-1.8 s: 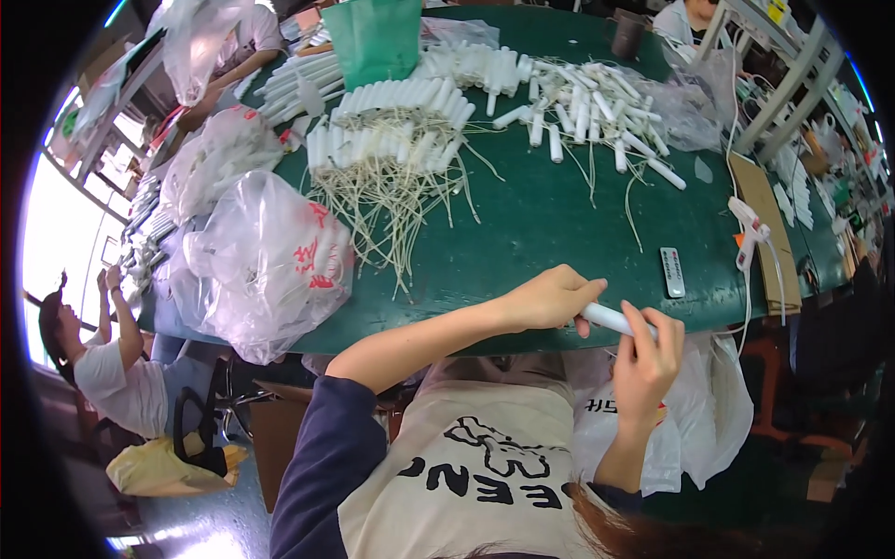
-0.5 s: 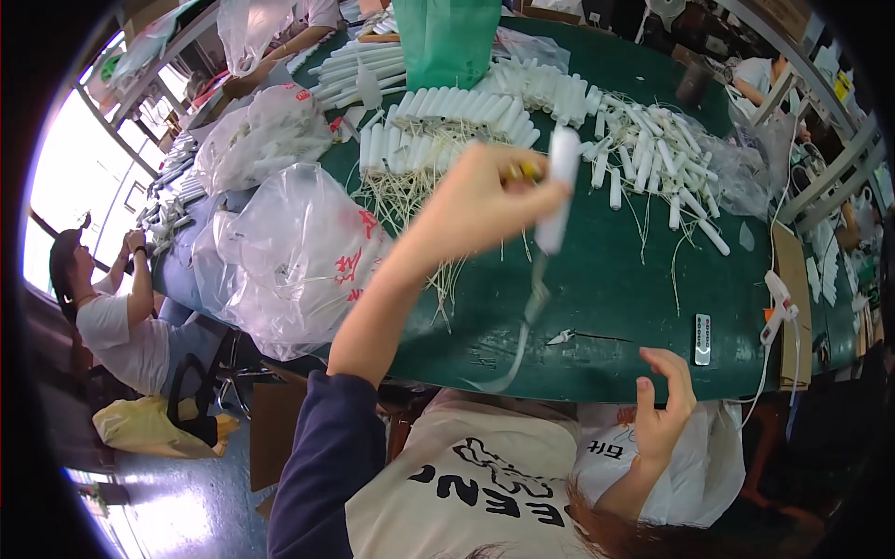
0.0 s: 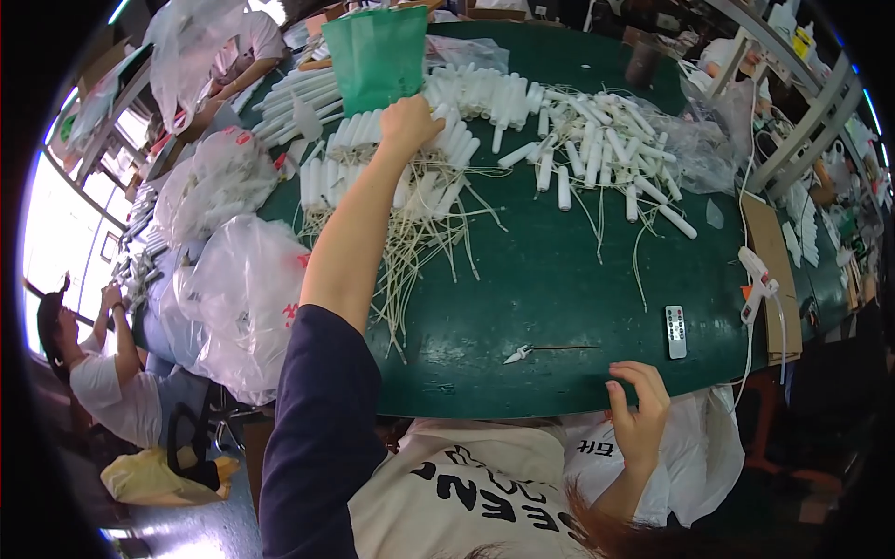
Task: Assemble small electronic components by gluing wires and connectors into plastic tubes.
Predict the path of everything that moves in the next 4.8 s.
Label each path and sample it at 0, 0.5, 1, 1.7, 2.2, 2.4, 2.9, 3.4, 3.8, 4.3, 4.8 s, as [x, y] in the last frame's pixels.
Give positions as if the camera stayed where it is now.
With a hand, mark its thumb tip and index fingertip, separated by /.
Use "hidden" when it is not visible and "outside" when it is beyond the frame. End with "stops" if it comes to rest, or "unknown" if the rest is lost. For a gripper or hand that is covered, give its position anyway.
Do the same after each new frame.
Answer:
white plastic tube with wires: [564, 187] [564, 187] [573, 191] [643, 455] [606, 440] [606, 417] [607, 413] [605, 404] [609, 409] [708, 389] [652, 394]
yellow battery: hidden hidden hidden [528, 393] [568, 398] [569, 382] [581, 382] [592, 383] hidden hidden hidden
thin stick with white flame-shaped tip: [548, 349] [548, 349] [548, 349] [548, 349] [548, 349] [548, 349] hidden hidden hidden [589, 340] [641, 374]
left hand: [442, 125]/[422, 119] [494, 119]/[472, 113] [573, 206]/[544, 198] [563, 417]/[543, 398] [580, 418]/[571, 400] [583, 366]/[595, 354] [585, 379]/[627, 348] [615, 353]/[642, 311] [608, 359]/[634, 324] [568, 339]/[561, 333] [637, 361]/[624, 362]
right hand: [611, 383]/[618, 374] [617, 386]/[620, 377] [607, 393]/[613, 386] [677, 407]/[678, 403] [580, 439]/[585, 413] [592, 424]/[592, 405] [586, 415]/[589, 396] [593, 411]/[589, 391] [596, 408]/[594, 389] [690, 395]/[675, 373] [641, 395]/[630, 373]

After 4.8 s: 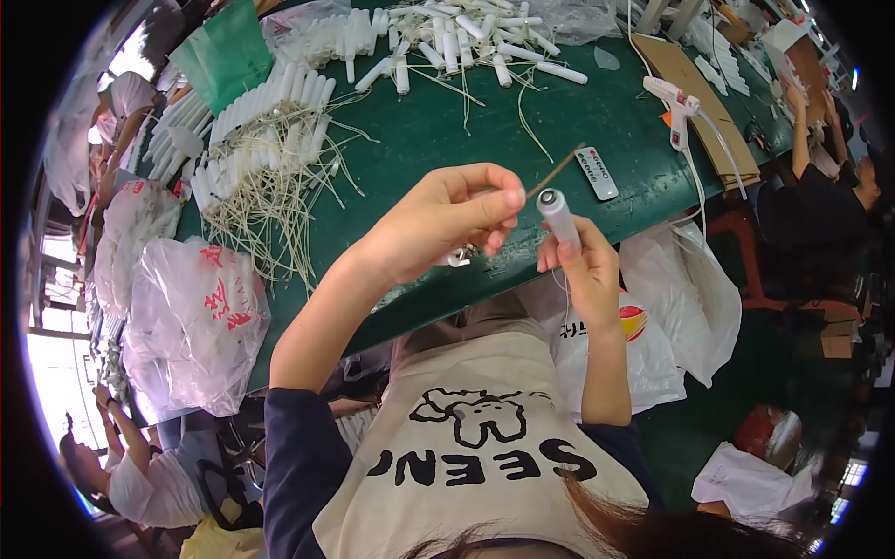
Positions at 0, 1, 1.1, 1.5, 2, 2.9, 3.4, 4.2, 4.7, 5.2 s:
white plastic tube with wires: [561, 224] [498, 279] [497, 280] [507, 281] [521, 290] [492, 286] [517, 254] [554, 245] [558, 254] [537, 240]
yellow battery: hidden hidden hidden hidden hidden hidden hidden hidden [509, 230] [463, 228]
thin stick with white flame-shaped tip: [523, 198] [464, 287] [466, 286] [471, 288] [491, 292] [458, 289] [482, 253] [471, 162] stops
small grey remote control: [597, 172] [588, 165] [587, 166] [620, 197] [636, 279] [582, 156] [587, 174] stops
left hand: [522, 192]/[517, 204] [482, 274]/[496, 280] [482, 275]/[496, 280] [492, 279]/[508, 285] [501, 289]/[517, 293] [471, 281]/[487, 287] [497, 237]/[513, 241] [547, 180]/[556, 225] [521, 200]/[514, 247] [499, 242]/[499, 237]
right hand: [564, 239]/[546, 221] [572, 169]/[605, 160] [573, 168]/[605, 159] [603, 191]/[613, 186] [644, 256]/[623, 271] [581, 148]/[593, 144] [520, 278]/[514, 250] [574, 254]/[578, 236] [573, 256]/[570, 240] [532, 257]/[542, 235]

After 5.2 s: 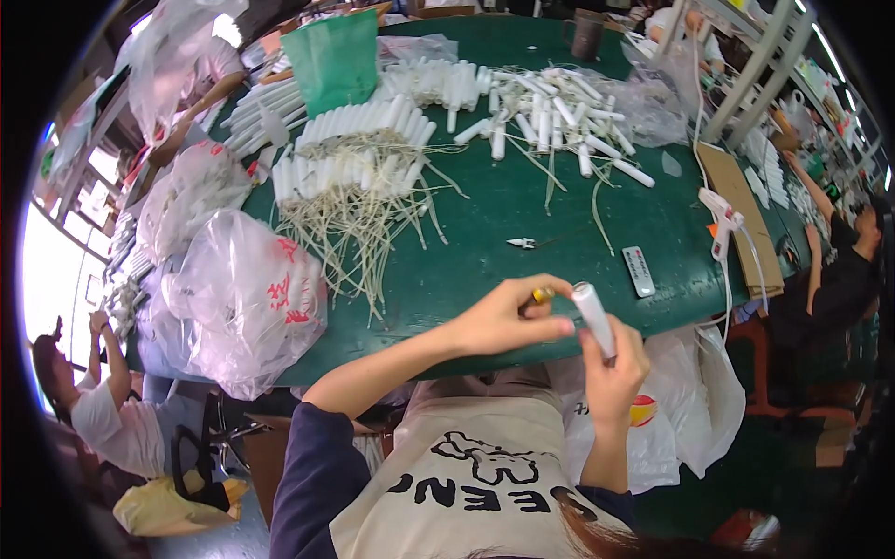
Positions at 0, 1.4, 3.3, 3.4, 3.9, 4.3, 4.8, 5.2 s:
white plastic tube with wires: [594, 320] [307, 122] hidden hidden hidden hidden hidden hidden
yellow battery: [538, 296] hidden [461, 39] [471, 53] [484, 135] [460, 63] [467, 136] [460, 148]
white plastic tube with wires: [498, 141] [498, 141] [498, 63] [505, 83] [511, 80] [516, 77] [516, 150] [511, 151]
white plastic tube with wires: hidden hidden [487, 135] [519, 159] [509, 153] [515, 148] [535, 205] [531, 205]
white plastic tube with wires: [471, 131] [471, 131] [464, 129] [475, 156] [497, 175] [511, 155] [578, 220] [578, 220]
left hand: [567, 316]/[564, 311] [313, 125]/[293, 127] [495, 42]/[457, 58] [502, 55]/[465, 67] [501, 138]/[476, 139] [500, 62]/[474, 78] [497, 135]/[476, 140] [493, 150]/[478, 147]
right hand: [587, 333]/[600, 317] [562, 322]/[560, 314] [561, 315]/[559, 319] [556, 315]/[557, 320] [553, 317]/[556, 322] [554, 317]/[556, 322] [542, 225]/[556, 200] [548, 200]/[557, 196]

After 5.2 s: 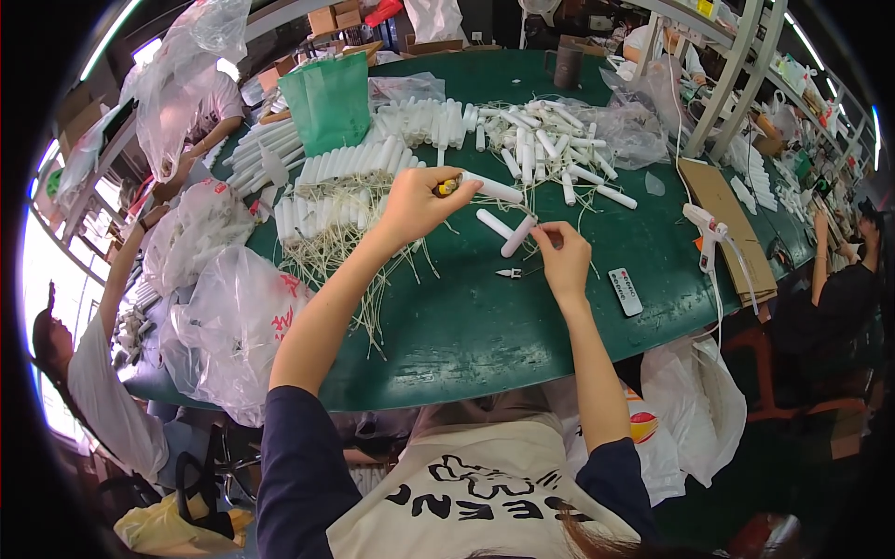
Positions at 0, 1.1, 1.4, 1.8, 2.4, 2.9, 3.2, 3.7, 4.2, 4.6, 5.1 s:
yellow battery: [446, 187] [483, 208] [505, 240] [474, 187] [481, 193] [518, 219] [517, 216] [540, 232] [533, 219] [512, 196] [514, 224]
white plastic tube with wires: [492, 187] [523, 193] [539, 216] [520, 185] [534, 188] [652, 195] [656, 196] [654, 204] [626, 220] [581, 248] [552, 272]
white plastic tube with wires: [517, 236] [534, 214] [542, 226] [531, 218] [563, 238] [579, 247] [597, 263] [596, 264] [550, 216] [519, 224] [513, 243]
left hand: [476, 187]/[463, 185] [503, 204]/[501, 190] [517, 232]/[528, 214] [502, 180]/[496, 183] [511, 182]/[511, 183] [542, 233]/[528, 197] [538, 229]/[523, 214] [566, 250]/[562, 238] [562, 222]/[554, 228] [541, 198]/[533, 212] [536, 233]/[523, 234]
right hand: [533, 231]/[542, 226] [565, 206]/[556, 204] [565, 202]/[557, 200] [559, 217]/[552, 214] [566, 209]/[572, 194] [640, 199]/[630, 187] [654, 204]/[638, 185] [645, 208]/[632, 193] [610, 218]/[611, 207] [565, 248]/[565, 232] [539, 294]/[543, 260]

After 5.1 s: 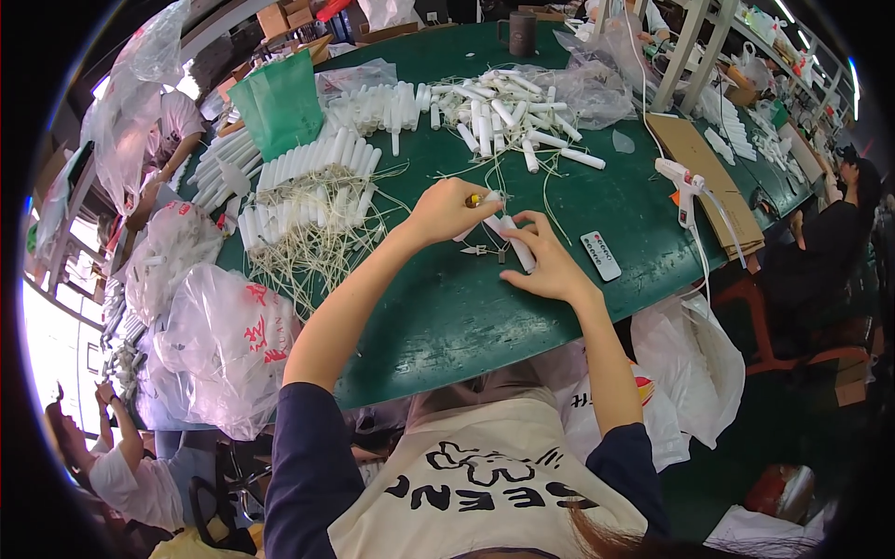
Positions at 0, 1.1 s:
white plastic tube with wires: [519, 245] [510, 224]
right hand: [510, 269]/[510, 233] [535, 213]/[536, 208]

